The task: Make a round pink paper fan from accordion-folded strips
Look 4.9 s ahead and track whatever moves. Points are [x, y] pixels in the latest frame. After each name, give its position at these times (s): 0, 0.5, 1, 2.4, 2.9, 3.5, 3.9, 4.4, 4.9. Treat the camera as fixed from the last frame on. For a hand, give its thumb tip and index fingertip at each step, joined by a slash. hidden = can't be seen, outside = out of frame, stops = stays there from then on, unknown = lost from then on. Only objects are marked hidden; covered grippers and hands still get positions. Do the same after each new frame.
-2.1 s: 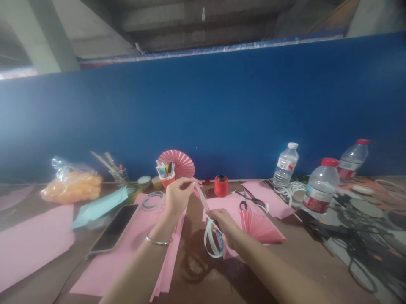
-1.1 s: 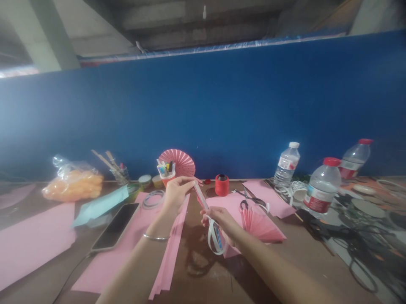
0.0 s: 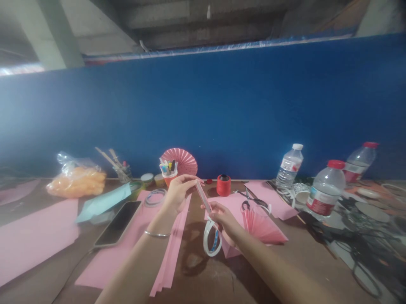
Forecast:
folded pink paper strip: [204, 198] [204, 197] [210, 190] [212, 196] [204, 192] [208, 187] [206, 181] [204, 178] [200, 175]
double-sided tape roll: [213, 239] [215, 236] [214, 230] [221, 245] [223, 235] [223, 236] [206, 220] [211, 219] [210, 219]
black-handled scissors: [252, 201] [252, 201] [252, 201] [252, 201] [252, 201] [252, 201] [245, 195] [249, 197] [251, 193]
left hand: [197, 181]/[197, 179] [198, 180]/[198, 179] [218, 203]/[215, 198] [211, 186]/[213, 190] [198, 175]/[198, 179] [214, 197]/[215, 197] [211, 191]/[212, 193] [211, 189]/[213, 187] [209, 184]/[210, 186]
right hand: [209, 215]/[206, 208] [210, 213]/[209, 213] [215, 206]/[215, 210] [210, 203]/[211, 207] [209, 207]/[211, 209] [212, 204]/[213, 203] [241, 197]/[242, 198] [251, 202]/[254, 203] [254, 196]/[256, 193]

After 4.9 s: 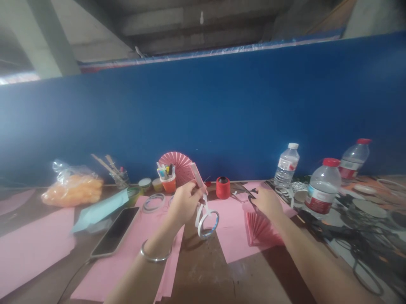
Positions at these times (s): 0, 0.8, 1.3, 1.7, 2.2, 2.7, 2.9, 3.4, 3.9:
folded pink paper strip: [197, 179] [180, 183] [181, 185] [189, 191] [188, 195] [186, 197] [186, 197] [188, 196] [191, 193]
double-sided tape roll: [208, 224] [202, 199] [208, 209] hidden hidden hidden hidden hidden [215, 207]
black-handled scissors: [250, 194] [206, 214] [204, 216] [210, 209] [211, 205] [211, 203] [211, 203] [212, 202] [235, 182]
left hand: [206, 187]/[207, 190] [192, 181]/[191, 183] [193, 182]/[193, 184] [203, 189]/[203, 192] [202, 189]/[207, 192] [200, 189]/[206, 189] [200, 190]/[205, 191] [201, 190]/[204, 191] [207, 191]/[207, 191]
right hand: [253, 197]/[255, 194] [207, 212]/[199, 226] [202, 217]/[199, 230] [211, 214]/[210, 218] [213, 211]/[214, 208] [214, 211]/[217, 210] [213, 211]/[218, 210] [213, 210]/[215, 214] [250, 179]/[228, 195]

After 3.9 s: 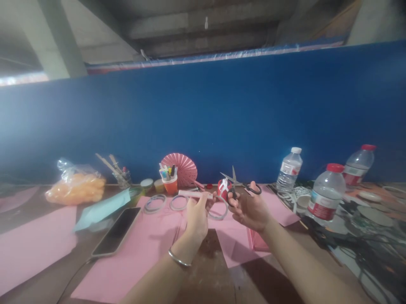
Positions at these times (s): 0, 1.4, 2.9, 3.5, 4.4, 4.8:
folded pink paper strip: [193, 194] [196, 195] [219, 196] [206, 192] [217, 201] [218, 202]
double-sided tape roll: [217, 209] [197, 195] hidden hidden [198, 203] [198, 203]
black-handled scissors: [237, 185] [244, 202] [236, 189] [249, 180] [256, 185] [253, 188]
left hand: [210, 193]/[210, 193] [199, 200]/[201, 195] [223, 205]/[220, 202] [211, 197]/[209, 196] [219, 213]/[215, 211] [219, 214]/[216, 212]
right hand: [252, 183]/[230, 197] [247, 209]/[250, 217] [224, 199]/[226, 202] [244, 186]/[244, 195] [257, 191]/[255, 193] [254, 195]/[256, 194]

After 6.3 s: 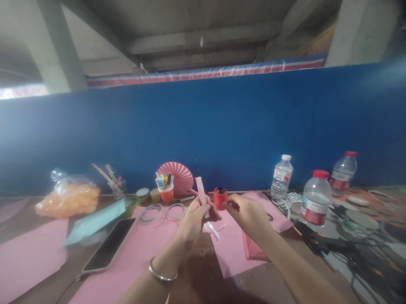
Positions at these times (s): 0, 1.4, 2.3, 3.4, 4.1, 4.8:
folded pink paper strip: [202, 195] [208, 200] [208, 200] [207, 199] [207, 204] [204, 204]
left hand: [212, 204]/[212, 204] [215, 217]/[213, 214] [215, 217]/[211, 213] [214, 206]/[213, 213] [205, 199]/[212, 209] [214, 211]/[209, 214]
right hand: [227, 202]/[229, 207] [220, 213]/[218, 217] [222, 211]/[222, 216] [232, 212]/[228, 209] [228, 209]/[226, 214] [227, 203]/[225, 209]

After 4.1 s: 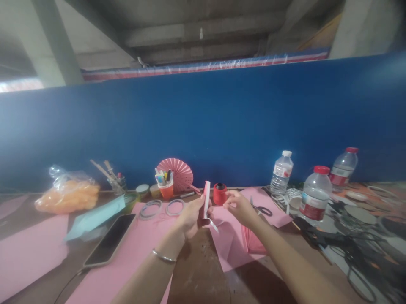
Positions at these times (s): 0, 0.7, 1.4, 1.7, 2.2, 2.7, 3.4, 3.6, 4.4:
folded pink paper strip: [207, 199] [204, 200] [205, 202] [201, 207] [200, 207] [208, 205] [207, 207] [189, 191] [194, 192]
left hand: [205, 195]/[211, 205] [214, 207]/[209, 210] [212, 216]/[208, 217] [199, 223]/[199, 219] [195, 223]/[199, 218] [203, 226]/[206, 220] [206, 229]/[208, 220] [193, 212]/[193, 198] [197, 214]/[195, 202]
right hand: [227, 204]/[226, 209] [227, 199]/[224, 204] [224, 200]/[220, 208] [225, 201]/[222, 209] [223, 204]/[223, 211] [212, 219]/[213, 226] [211, 223]/[209, 227] [205, 237]/[200, 237] [206, 240]/[201, 240]

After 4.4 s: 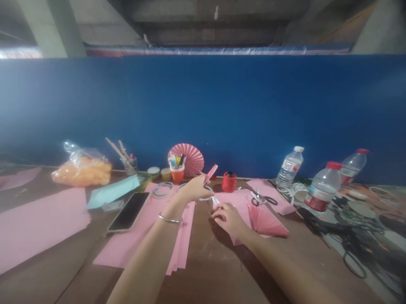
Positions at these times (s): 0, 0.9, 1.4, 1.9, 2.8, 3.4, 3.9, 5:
folded pink paper strip: [210, 175] [214, 180] [216, 182] [211, 185] [211, 189] [213, 189] [219, 194] [227, 192]
left hand: [213, 194]/[210, 184] [215, 198]/[215, 189] [216, 200]/[215, 194] [217, 194]/[215, 196] [219, 194]/[216, 197] [212, 188]/[218, 193] [219, 190]/[223, 196] [227, 197]/[226, 191]
right hand: [217, 218]/[212, 218] [220, 214]/[222, 215] [225, 207]/[227, 212] [230, 202]/[226, 210] [225, 204]/[227, 213] [244, 186]/[244, 192] [245, 183]/[242, 185] [230, 192]/[225, 187]

